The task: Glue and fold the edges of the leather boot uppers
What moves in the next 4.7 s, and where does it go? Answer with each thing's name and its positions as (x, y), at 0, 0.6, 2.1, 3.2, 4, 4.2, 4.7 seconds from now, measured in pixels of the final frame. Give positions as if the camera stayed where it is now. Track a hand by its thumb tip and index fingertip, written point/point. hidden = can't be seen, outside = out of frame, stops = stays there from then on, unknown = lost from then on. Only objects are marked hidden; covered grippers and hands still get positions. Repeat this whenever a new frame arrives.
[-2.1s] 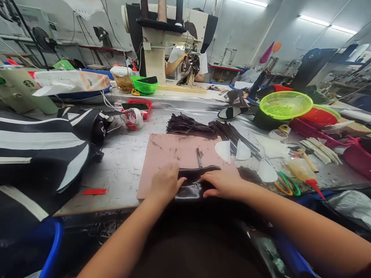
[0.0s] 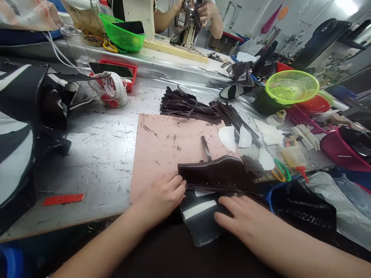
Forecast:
dark brown glossy leather boot upper: (210, 188) (210, 179) (206, 180) (207, 179) stops
left hand: (182, 191)/(185, 186) (187, 191)/(189, 193) (181, 182)/(181, 182) (179, 178)/(183, 180) (180, 176)/(177, 182) (173, 172)/(175, 176) (185, 185)/(184, 192)
right hand: (232, 218)/(223, 220) (197, 198)/(200, 196) (200, 191)/(203, 192) (200, 189)/(205, 190) (199, 189)/(201, 191) (198, 189)/(201, 191) (203, 193)/(207, 195)

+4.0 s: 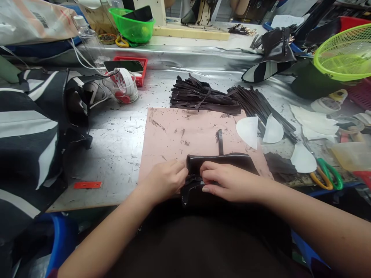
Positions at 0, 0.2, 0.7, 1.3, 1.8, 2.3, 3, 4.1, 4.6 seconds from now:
left hand: (184, 173)/(181, 178) (178, 168)/(180, 172) (189, 183)/(189, 189) (182, 196)/(179, 201) (192, 193)/(197, 197) (185, 202)/(191, 203) (183, 200)/(190, 196) (197, 205)/(207, 192) (204, 200)/(210, 194)
right hand: (204, 189)/(207, 190) (204, 188)/(207, 191) (207, 195)/(212, 196) (200, 186)/(205, 192) (203, 189)/(209, 196) (199, 185)/(203, 190) (202, 187)/(208, 188) (224, 186)/(228, 192) (223, 183)/(228, 190)

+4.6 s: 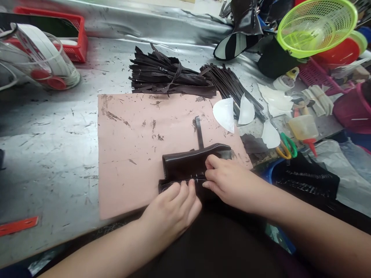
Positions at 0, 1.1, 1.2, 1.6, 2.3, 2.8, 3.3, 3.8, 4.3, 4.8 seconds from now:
dark brown glossy leather boot upper: (196, 170) (193, 173) (192, 173) (190, 172) (189, 171) (190, 170) (201, 174) (208, 187) (223, 243) (226, 237)
left hand: (187, 205)/(193, 196) (198, 206)/(215, 188) (205, 205)/(216, 187) (206, 207)/(222, 188) (217, 198)/(228, 184) (220, 193)/(227, 183) (180, 186)/(164, 176) (195, 199)/(188, 171) unknown
right hand: (205, 180)/(211, 186) (218, 175)/(224, 183) (220, 176)/(230, 182) (231, 176)/(233, 182) (248, 178)/(252, 184) (238, 168)/(257, 173) (245, 169)/(239, 157) (259, 179)/(262, 184) outside (308, 266)/(260, 234)

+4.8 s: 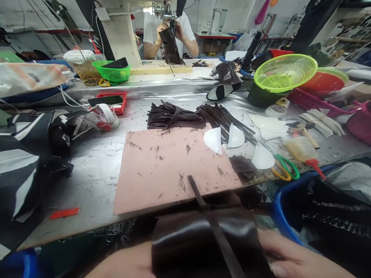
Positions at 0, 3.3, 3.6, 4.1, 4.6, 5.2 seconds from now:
dark brown glossy leather boot upper: (206, 243) (198, 83) stops
black boot upper with white reinforcement strips: hidden hidden (147, 140) (151, 156) (167, 151) (169, 152)
white half-round toe stiffener: (213, 140) (213, 140) (213, 140) (206, 136) (165, 184) (173, 190)
left hand: outside/(194, 260) (180, 133)/(175, 131) (147, 150)/(137, 148) (183, 193)/(176, 168) (174, 190)/(168, 181) (160, 181)/(153, 189)
right hand: (264, 267)/(237, 246) (319, 64)/(274, 90) (182, 158)/(181, 159) (212, 148)/(212, 143) (178, 174)/(184, 180) (184, 182)/(177, 175)

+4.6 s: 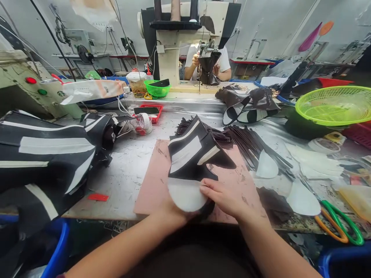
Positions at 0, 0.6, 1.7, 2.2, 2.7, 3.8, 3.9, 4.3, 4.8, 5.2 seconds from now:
black boot upper with white reinforcement strips: (194, 162) (195, 163) (195, 162) (196, 170) (185, 173) (172, 183) stops
white half-round toe stiffener: (187, 194) (193, 203) (193, 202) (200, 204) (184, 201) (164, 211) stops
glue squeeze bottle with red nozzle: (358, 201) (358, 201) (358, 201) (366, 192) outside (226, 139) (222, 138) (214, 135) (214, 138) (222, 151)
left hand: (194, 203)/(189, 192) (182, 190)/(174, 195) (187, 212)/(189, 192) (206, 191)/(214, 180) (203, 177)/(199, 170) (193, 188)/(193, 168) stops
right hand: (203, 188)/(208, 197) (205, 198)/(198, 189) (192, 215)/(194, 189) (358, 181)/outside outside (221, 145)/(221, 140) (217, 143)/(217, 140) (207, 139)/(210, 138) (206, 143)/(210, 142) (214, 156)/(218, 154)

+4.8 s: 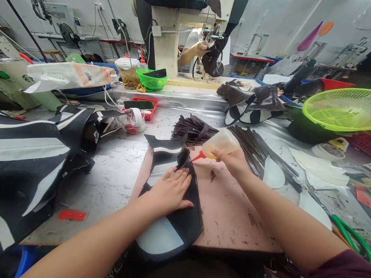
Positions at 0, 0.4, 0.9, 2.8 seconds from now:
black boot upper with white reinforcement strips: (169, 197) (169, 194) (171, 192) (153, 188)
white half-round toe stiffener: (159, 236) (160, 236) (161, 235) (112, 166)
glue squeeze bottle with red nozzle: (220, 144) (230, 164) (243, 195) (266, 180)
left hand: (193, 203)/(190, 177) (193, 206)/(190, 177) (193, 223)/(192, 177) (200, 226)/(195, 186)
right hand: (210, 150)/(213, 147) (220, 166)/(223, 162) (232, 196)/(235, 185) (237, 174)/(243, 164)

